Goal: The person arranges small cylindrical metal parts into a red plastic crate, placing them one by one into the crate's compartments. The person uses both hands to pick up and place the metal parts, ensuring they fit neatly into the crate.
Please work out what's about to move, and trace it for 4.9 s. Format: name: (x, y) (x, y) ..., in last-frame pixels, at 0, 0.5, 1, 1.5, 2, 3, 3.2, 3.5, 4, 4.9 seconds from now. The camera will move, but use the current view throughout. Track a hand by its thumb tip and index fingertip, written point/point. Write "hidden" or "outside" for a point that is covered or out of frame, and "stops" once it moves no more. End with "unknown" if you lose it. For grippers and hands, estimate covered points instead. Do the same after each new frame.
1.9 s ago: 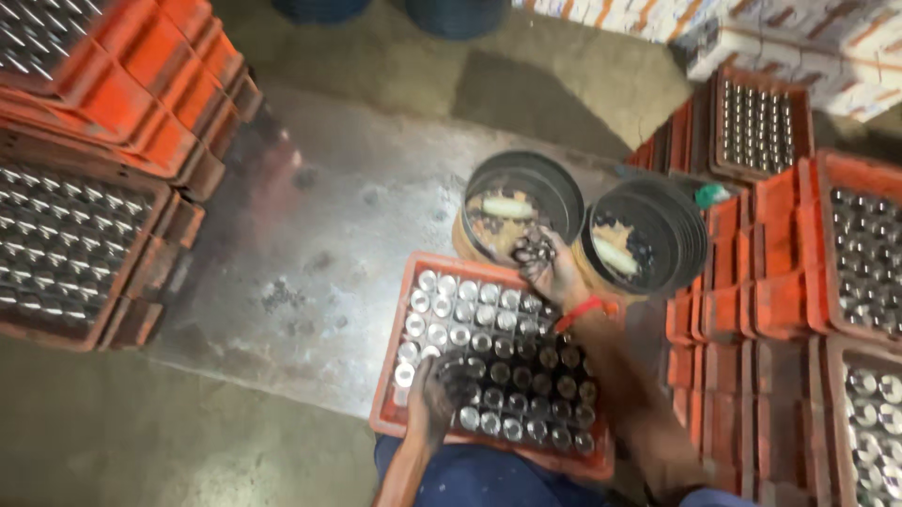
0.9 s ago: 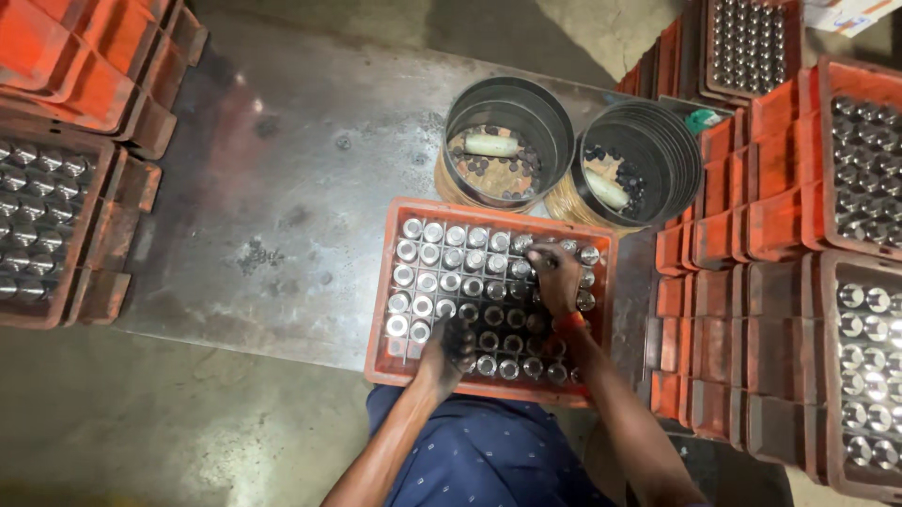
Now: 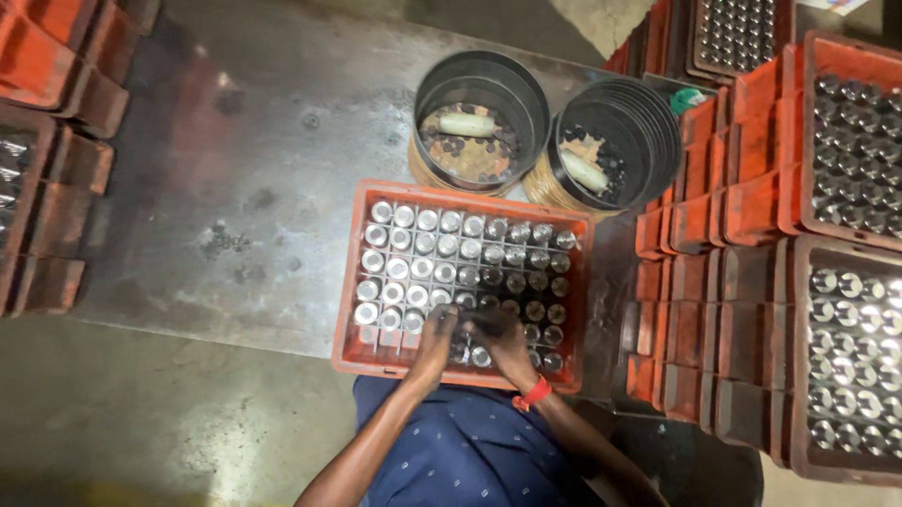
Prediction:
handful of small dark round caps: (454, 332) (461, 338) (467, 340) (478, 337) (479, 323) (476, 308) (463, 313) (462, 319) (499, 340) (509, 340)
left hand: (455, 307)/(463, 309) (466, 309)/(472, 310) (470, 313)/(479, 311) (474, 302)/(487, 312) (478, 294)/(489, 292) (483, 287)/(484, 285) (454, 288)/(470, 291) (454, 287)/(464, 296) (501, 312)/(517, 323) (514, 314)/(525, 312)
right hand: (463, 322)/(462, 311) (539, 300)/(537, 292) (511, 301)/(514, 293) (519, 294)/(523, 281) (515, 278)/(516, 268) (492, 293)/(483, 280) (521, 248)/(525, 236) (516, 218)/(521, 212) (537, 307)/(533, 295) (557, 317)/(556, 302)

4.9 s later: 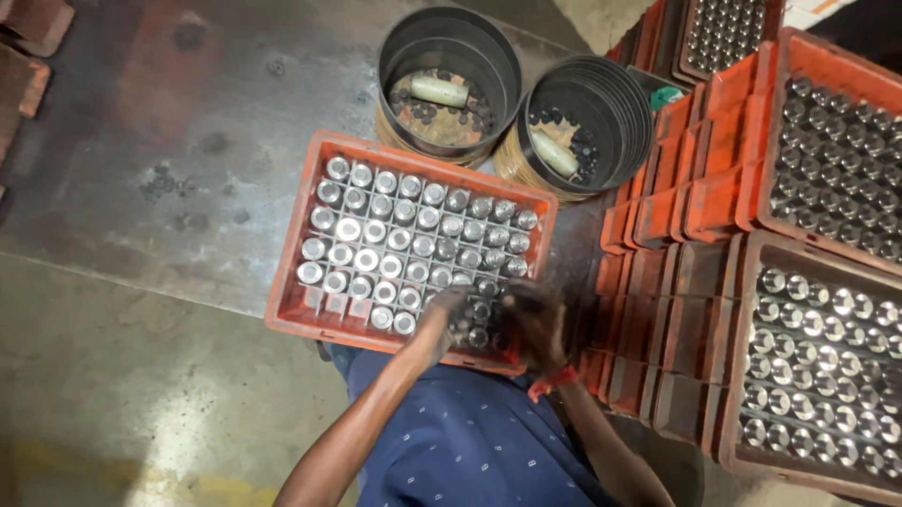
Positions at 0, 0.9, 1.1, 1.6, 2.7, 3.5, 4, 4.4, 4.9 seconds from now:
handful of small dark round caps: (455, 317) (462, 312) (451, 303) (459, 297) (443, 282) (453, 297) (436, 316) (429, 308) (392, 301)
left hand: (463, 290)/(475, 291) (469, 286)/(479, 297) (449, 281)/(456, 280) (470, 279)/(482, 271) (453, 267)/(457, 269) (463, 286)/(466, 273) (436, 292)/(446, 293) (441, 303)/(444, 285) (361, 270)/(413, 272)
right hand: (505, 298)/(507, 283) (487, 281)/(486, 266) (494, 261)/(497, 256) (482, 284)/(461, 267) (486, 249)/(486, 243) (465, 293)/(460, 280) (519, 263)/(524, 259) (448, 306)/(448, 292) (520, 244)/(520, 240)

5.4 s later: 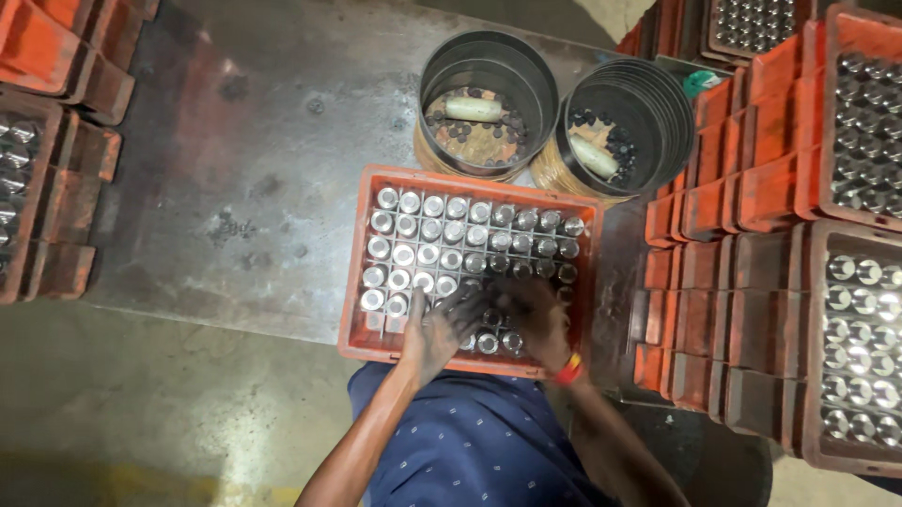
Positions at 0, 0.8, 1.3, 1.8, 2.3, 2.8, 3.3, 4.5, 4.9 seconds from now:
pale cream cylindrical tapping tool: (593, 156) (593, 156) (593, 156) (593, 156) (610, 128) (594, 314) (591, 365) (593, 321) (588, 332)
left hand: (415, 290)/(470, 290) (404, 286)/(455, 279) (367, 248)/(327, 237) (380, 229)/(353, 245) (377, 229)/(355, 247) stops
right hand: (511, 295)/(511, 278) (572, 219)/(585, 212) (584, 201)/(597, 195) (581, 156)/(594, 120) (599, 136)/(622, 74) (594, 316)/(611, 279) (580, 367)/(586, 356) (587, 327)/(609, 306) (584, 334)/(583, 318)

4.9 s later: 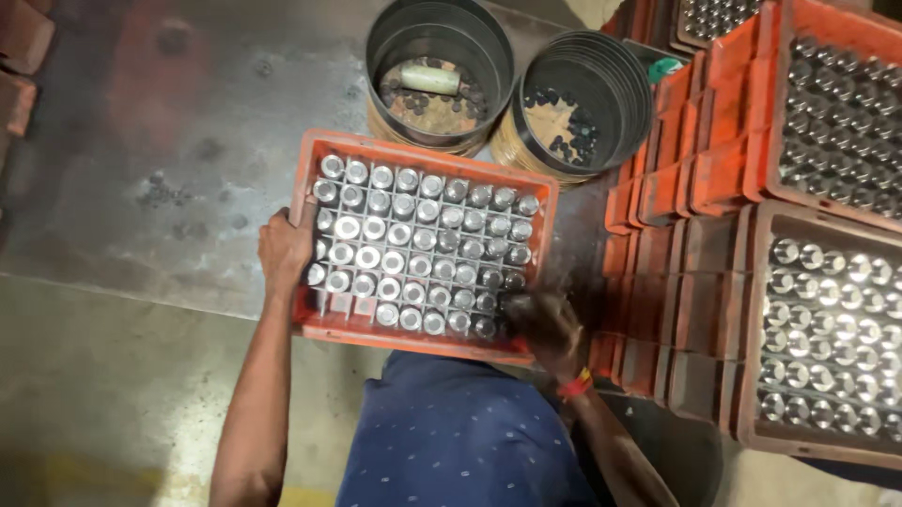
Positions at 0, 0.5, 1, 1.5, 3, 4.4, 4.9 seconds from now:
pale cream cylindrical tapping tool: (536, 313) (541, 240) (573, 199) (567, 203) (504, 233) (497, 313) (501, 339)
left hand: (315, 197)/(296, 216) (311, 197)/(295, 215) (313, 199)/(295, 219) (314, 199)/(293, 214) (319, 197)/(257, 174) (323, 203)/(280, 192) (321, 207)/(304, 221)
right hand: (531, 315)/(531, 298) (528, 239)/(538, 225) (545, 198)/(571, 192) (548, 198)/(551, 194) (494, 233)/(514, 205) (491, 313)/(504, 295) (519, 341)/(530, 318)

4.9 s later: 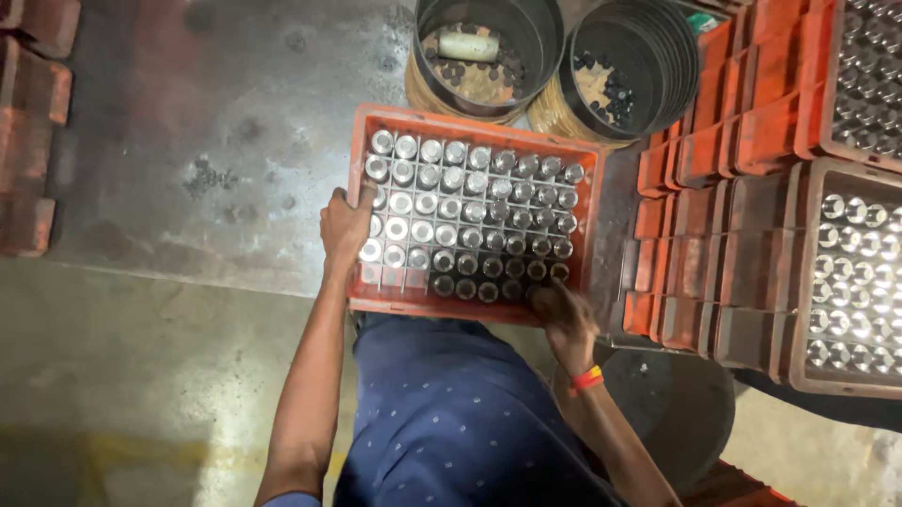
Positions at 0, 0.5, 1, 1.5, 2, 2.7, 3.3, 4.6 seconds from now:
pale cream cylindrical tapping tool: (555, 301) (541, 272) (530, 281) (504, 263) (510, 216) (516, 208) (524, 162) (440, 162)
left hand: (375, 182)/(354, 197) (376, 183)/(354, 200) (376, 182)/(355, 197) (380, 222)/(326, 193) (373, 225)/(320, 200) (374, 223)/(317, 196) stops
right hand: (574, 302)/(585, 280) (533, 268)/(541, 248) (514, 279)/(533, 258) (491, 268)/(493, 255) (503, 230)/(510, 211) (513, 202)/(524, 169) (510, 157)/(531, 123) (445, 154)/(436, 137)

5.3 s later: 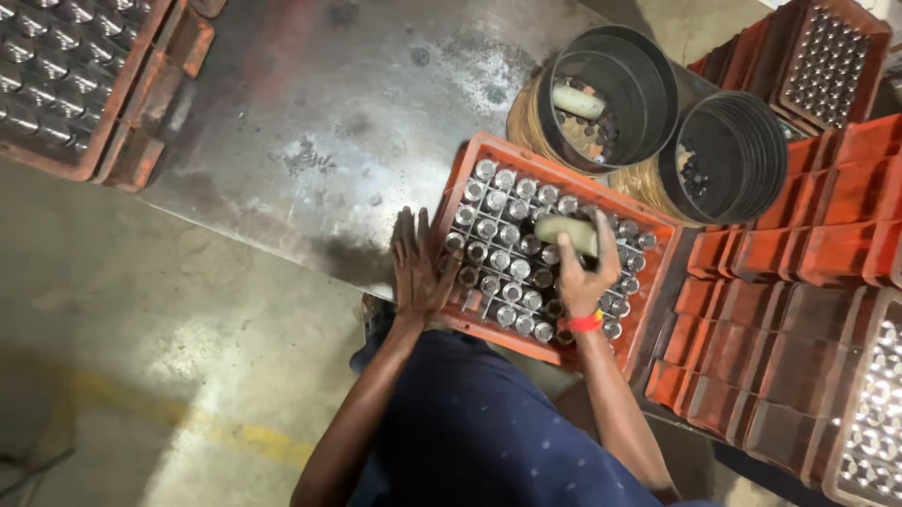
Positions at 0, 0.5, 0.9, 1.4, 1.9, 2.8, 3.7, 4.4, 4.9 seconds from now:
pale cream cylindrical tapping tool: (567, 232) (551, 262) (507, 292) (528, 322) (528, 275) (487, 242) (524, 182) (499, 164) (540, 162)
left hand: (463, 250)/(419, 206) (457, 251)/(419, 214) (453, 248)/(417, 212) (453, 248)/(417, 214) (431, 248)/(408, 220) (424, 244)/(405, 218) (454, 261)/(419, 214) (459, 262)/(424, 212) (459, 255)/(422, 206)
right hand: (547, 229)/(573, 206) (532, 260)/(555, 239) (499, 297)/(504, 284) (525, 319)/(543, 301) (508, 281)/(524, 264) (469, 245)/(487, 221) (509, 178)/(530, 157) (490, 154)/(504, 125) (533, 151)/(566, 121)

